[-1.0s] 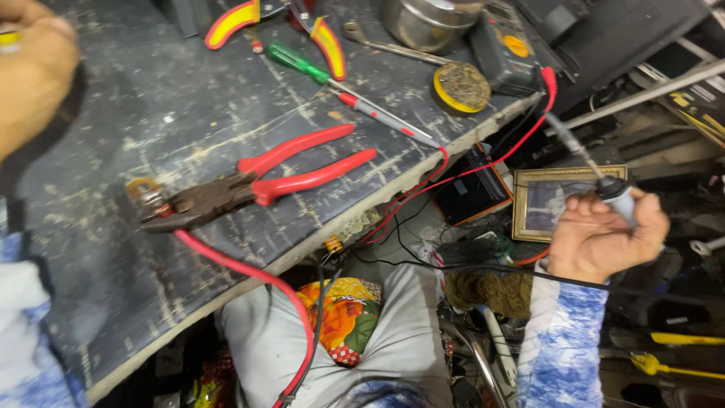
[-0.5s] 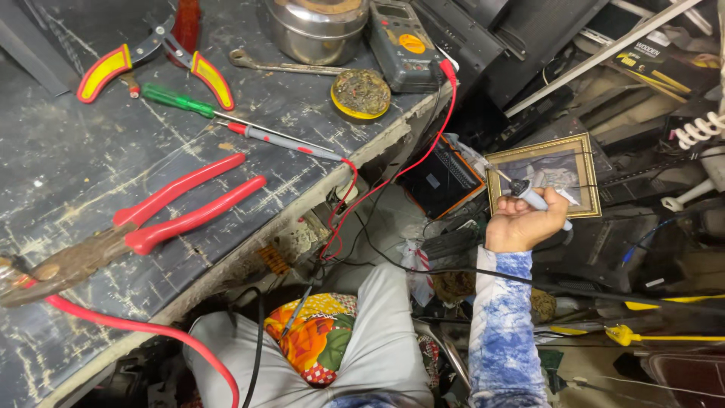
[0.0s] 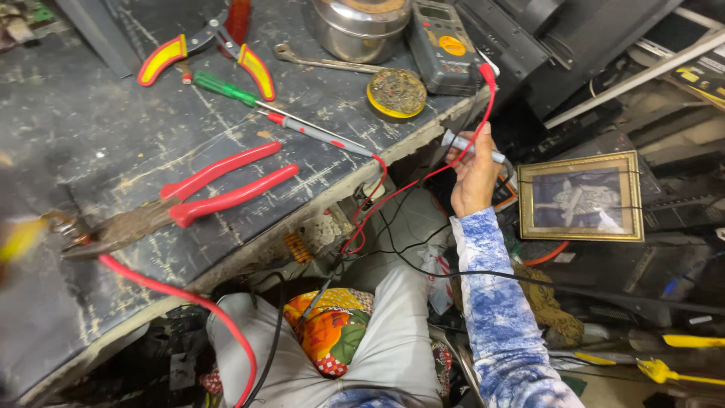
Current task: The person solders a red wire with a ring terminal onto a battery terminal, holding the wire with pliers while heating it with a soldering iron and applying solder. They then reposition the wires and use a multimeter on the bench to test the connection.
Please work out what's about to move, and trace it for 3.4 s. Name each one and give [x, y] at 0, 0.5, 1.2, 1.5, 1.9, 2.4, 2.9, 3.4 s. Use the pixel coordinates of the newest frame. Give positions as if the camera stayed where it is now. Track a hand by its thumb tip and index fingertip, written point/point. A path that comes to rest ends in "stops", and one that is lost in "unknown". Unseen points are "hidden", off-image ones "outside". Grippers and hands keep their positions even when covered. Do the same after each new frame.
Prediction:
grey-handled soldering iron: [455, 142] [486, 161] [468, 161] [455, 162] [433, 163] stops
red-handled pliers: [173, 206] [173, 206] [173, 206] [173, 206] [191, 201] [203, 191] [262, 106] [250, 117]
red wire with ring terminal: [187, 297] [187, 297] [187, 297] [187, 297] [201, 269] [204, 265] [191, 281] [210, 310]
small white and yellow solder wire box: [20, 238] [269, 157] [419, 109] [337, 82] [335, 76] stops
left hand: [106, 89]/[88, 23] [446, 190]/[431, 163] [448, 127]/[392, 40] [273, 292]/[253, 305] [243, 282]/[247, 288] [246, 277]/[273, 284] [232, 324]/[268, 330] [177, 381]/outside
right hand: [491, 127]/[468, 134] [508, 212]/[493, 220] [409, 127]/[403, 87] [341, 93]/[362, 28] [233, 218]/[254, 174] [248, 202]/[271, 171] [292, 128]/[324, 109] [254, 271]/[226, 261]

